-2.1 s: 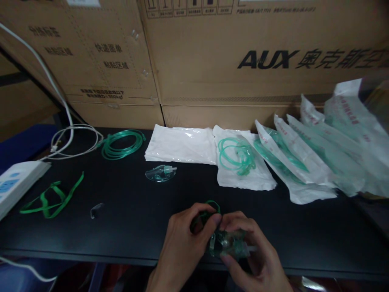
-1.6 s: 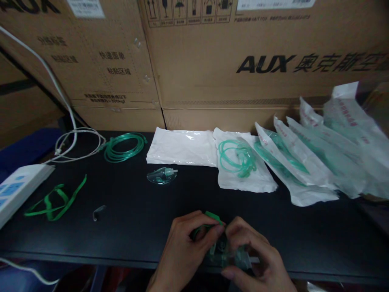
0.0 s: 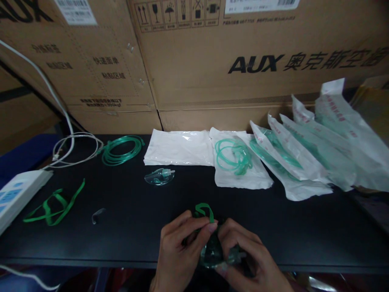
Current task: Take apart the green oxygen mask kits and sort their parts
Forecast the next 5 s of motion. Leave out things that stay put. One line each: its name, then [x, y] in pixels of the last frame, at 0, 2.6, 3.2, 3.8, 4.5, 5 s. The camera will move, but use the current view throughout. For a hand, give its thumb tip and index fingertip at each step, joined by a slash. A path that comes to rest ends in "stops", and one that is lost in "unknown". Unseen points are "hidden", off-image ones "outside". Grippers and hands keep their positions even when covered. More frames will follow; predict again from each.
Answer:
clear green oxygen mask: [217, 253] hidden [220, 220] [219, 220] [222, 221] [223, 225]
green elastic strap: [205, 212] [68, 194] [56, 202] stops
metal nose clip: hidden hidden [207, 216] [212, 222] stops
left hand: [211, 224]/[215, 225] [55, 198]/[57, 195] [209, 221]/[213, 209] [210, 234]/[214, 210] [209, 226]/[213, 221] [204, 223]/[204, 223]

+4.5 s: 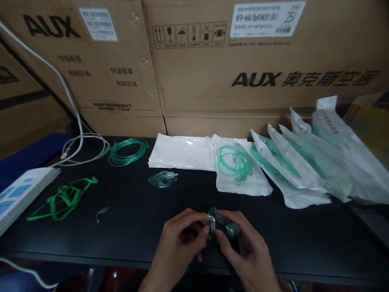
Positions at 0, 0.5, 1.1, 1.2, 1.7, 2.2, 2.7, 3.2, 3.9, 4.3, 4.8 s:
clear green oxygen mask: [223, 224] [223, 228] [222, 228] [221, 229] [219, 227] [218, 225] [218, 230] [222, 235] [219, 244] [215, 250] [211, 257]
metal nose clip: [213, 225] [215, 224] [214, 223] [213, 223] [212, 221] [210, 219] [209, 220] [211, 231] [205, 235] [200, 243] [196, 249]
left hand: [210, 228]/[214, 224] [206, 226]/[205, 225] [212, 229]/[216, 232] [211, 228]/[216, 233] [211, 225]/[215, 234] [210, 223]/[213, 231] [206, 225]/[206, 220] [209, 242]/[215, 221] [203, 248]/[210, 224] [199, 253]/[211, 234] [196, 264]/[204, 239]
right hand: [219, 230]/[215, 218] [221, 230]/[218, 220] [219, 229]/[211, 217] [219, 230]/[210, 218] [217, 229]/[210, 217] [216, 227]/[209, 217] [216, 223]/[209, 213] [217, 234]/[214, 218] [213, 257]/[206, 232] [202, 267]/[205, 239] [197, 278]/[204, 248]

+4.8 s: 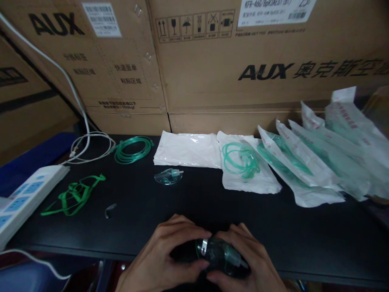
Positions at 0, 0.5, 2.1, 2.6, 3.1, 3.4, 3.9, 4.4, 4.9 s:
clear green oxygen mask: [220, 255] [220, 263] hidden [193, 195] [170, 180] [169, 180] [164, 180] [161, 181] [161, 181]
metal nose clip: [204, 247] [203, 254] [113, 211] [103, 213] [103, 213] [103, 213] [109, 210] [115, 208] [110, 208]
left hand: [205, 261]/[212, 237] [206, 271]/[214, 247] [115, 220]/[115, 198] [163, 189]/[165, 171] [164, 182]/[167, 169] [159, 182]/[168, 171] [135, 202]/[139, 189] [111, 207]/[114, 198] [109, 208]/[109, 197]
right hand: [206, 275]/[212, 245] [205, 279]/[215, 253] unknown

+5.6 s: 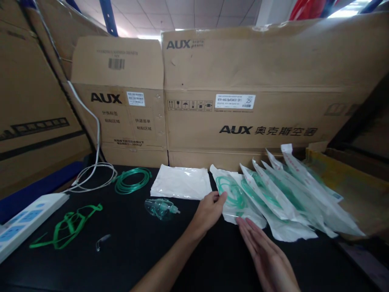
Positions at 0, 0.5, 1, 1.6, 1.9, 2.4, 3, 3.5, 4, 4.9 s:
white and clear kit pouch: [236, 199] [237, 196] [224, 188] [223, 201] [190, 174] [189, 181] [184, 182] stops
coiled green tubing: [230, 193] [234, 191] [223, 187] [227, 208] [242, 226] [244, 251] [223, 264] [223, 266] [201, 254] [197, 241]
clear green oxygen mask: [238, 199] [241, 196] [231, 187] [235, 202] [246, 210] [246, 228] [219, 238] [219, 234] [215, 229] [217, 245]
green elastic strap: hidden hidden hidden hidden [263, 235] [267, 244] [239, 244] [242, 254] outside [223, 289]
left hand: [226, 193]/[225, 197] [229, 184]/[224, 184] [208, 192]/[212, 184] [206, 190]/[210, 198] [174, 174]/[182, 177] [187, 181]/[184, 180] [206, 190]/[207, 186] outside/[236, 277] [176, 277]/[198, 270] [198, 248]/[204, 249]
right hand: [252, 229]/[247, 221] [250, 222]/[250, 220] [245, 210]/[236, 205] [241, 211]/[236, 206] [260, 226]/[253, 221] [263, 248]/[252, 245] [229, 247]/[226, 249] [230, 245]/[224, 237] [231, 242]/[203, 229] [212, 265]/[209, 247]

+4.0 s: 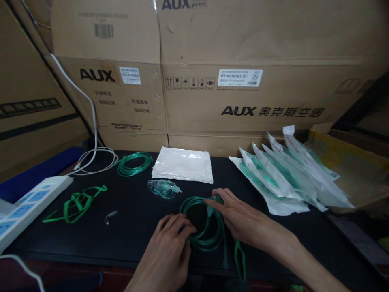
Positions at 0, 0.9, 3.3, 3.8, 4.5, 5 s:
coiled green tubing: [202, 224] [196, 217] [210, 218] [133, 162] stops
clear green oxygen mask: [215, 204] [217, 215] hidden hidden [229, 222] [222, 229]
green elastic strap: [240, 260] [222, 250] hidden hidden [198, 239] [210, 231]
left hand: [180, 242]/[200, 237] [199, 219]/[205, 220] [221, 243]/[218, 234] [147, 163]/[145, 157] [149, 173]/[153, 170] [214, 236]/[216, 230]
right hand: [230, 215]/[204, 204] [212, 232]/[209, 218] unknown

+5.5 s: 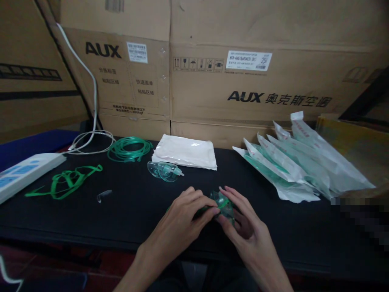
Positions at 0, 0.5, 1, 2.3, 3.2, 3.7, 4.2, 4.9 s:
clear green oxygen mask: [222, 207] [221, 209] [217, 204] [227, 210] [230, 210] [241, 209] [238, 207] [230, 206]
green elastic strap: [213, 208] [207, 207] [211, 205] [192, 190] [197, 193] [191, 193] [47, 179] [53, 183]
left hand: [214, 208]/[217, 212] [214, 211]/[215, 217] [216, 209]/[215, 216] [212, 212]/[213, 218] [213, 218]/[211, 226] [194, 196]/[196, 199] [52, 155]/[56, 159] [135, 181]/[138, 176]
right hand: [221, 214]/[220, 194] [226, 213]/[227, 208] [224, 221]/[218, 208] [222, 214]/[234, 200] [224, 214]/[238, 201] [232, 210]/[250, 200] [230, 212]/[244, 200] [227, 212]/[234, 194]

